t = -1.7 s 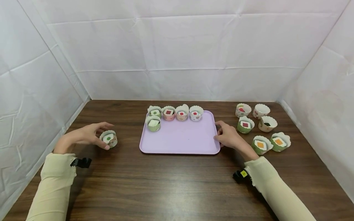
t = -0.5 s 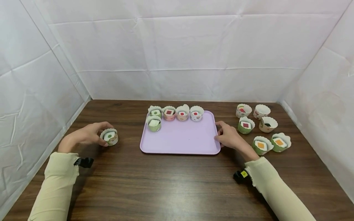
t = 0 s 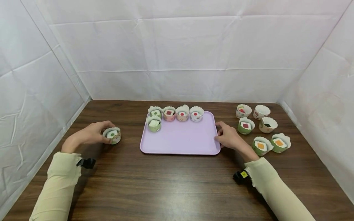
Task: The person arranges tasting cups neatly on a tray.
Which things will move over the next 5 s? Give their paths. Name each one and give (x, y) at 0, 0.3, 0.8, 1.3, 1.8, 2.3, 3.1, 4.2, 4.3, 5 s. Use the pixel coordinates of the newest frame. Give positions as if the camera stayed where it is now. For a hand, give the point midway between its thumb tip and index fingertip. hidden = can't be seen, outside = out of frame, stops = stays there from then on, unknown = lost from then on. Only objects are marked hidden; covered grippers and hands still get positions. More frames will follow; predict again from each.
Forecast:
patterned paper cup with green-dot sushi piece: (112, 136) (114, 133) (117, 127) (123, 124) (133, 121) (142, 117) (167, 117) (168, 123) stops
left hand: (118, 135) (120, 131) (123, 125) (129, 122) (139, 120) (148, 116) (172, 116) (172, 123) stops

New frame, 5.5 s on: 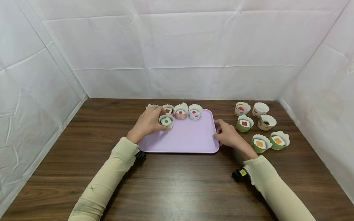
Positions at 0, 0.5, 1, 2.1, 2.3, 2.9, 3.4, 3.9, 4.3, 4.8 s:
left hand: (169, 121) (160, 115) (148, 117) (148, 125) stops
right hand: (214, 128) (214, 128) (214, 128) (243, 109) (253, 112) (277, 130) (277, 138) (275, 139) (277, 139) (279, 139)

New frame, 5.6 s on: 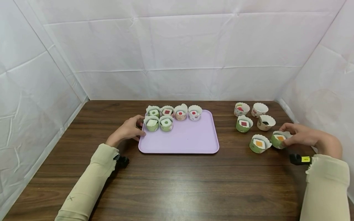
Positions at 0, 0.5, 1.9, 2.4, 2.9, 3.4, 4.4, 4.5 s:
green paper cup with orange-square sushi piece: (280, 140) (283, 133) (235, 115) (210, 117) (189, 118) (183, 123) stops
right hand: (278, 138) (279, 131) (233, 114) (210, 117) (188, 116) (183, 122) stops

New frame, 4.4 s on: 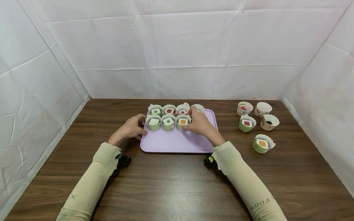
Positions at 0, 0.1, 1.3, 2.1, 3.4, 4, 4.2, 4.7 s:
right hand: (186, 121) (186, 121) (189, 121) (218, 123) (256, 142) (260, 143) stops

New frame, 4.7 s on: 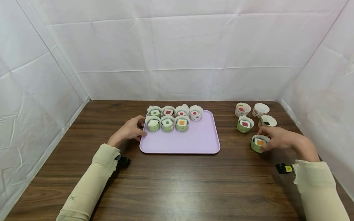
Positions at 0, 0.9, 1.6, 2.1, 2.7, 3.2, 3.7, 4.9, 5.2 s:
green paper cup with orange-square sushi piece: (260, 144) (256, 137) (251, 127) (245, 126) (239, 123) (225, 120) (211, 117) (197, 124) (197, 124)
right hand: (257, 142) (252, 136) (247, 126) (242, 125) (236, 121) (223, 119) (209, 116) (199, 122) (198, 122)

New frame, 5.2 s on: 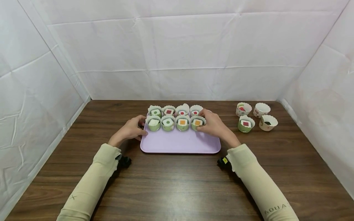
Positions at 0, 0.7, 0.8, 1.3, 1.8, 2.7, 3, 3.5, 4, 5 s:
right hand: (198, 121) (199, 121) (199, 122) (200, 123) (202, 123) (212, 115) (218, 114) (234, 110) (258, 109) (263, 117)

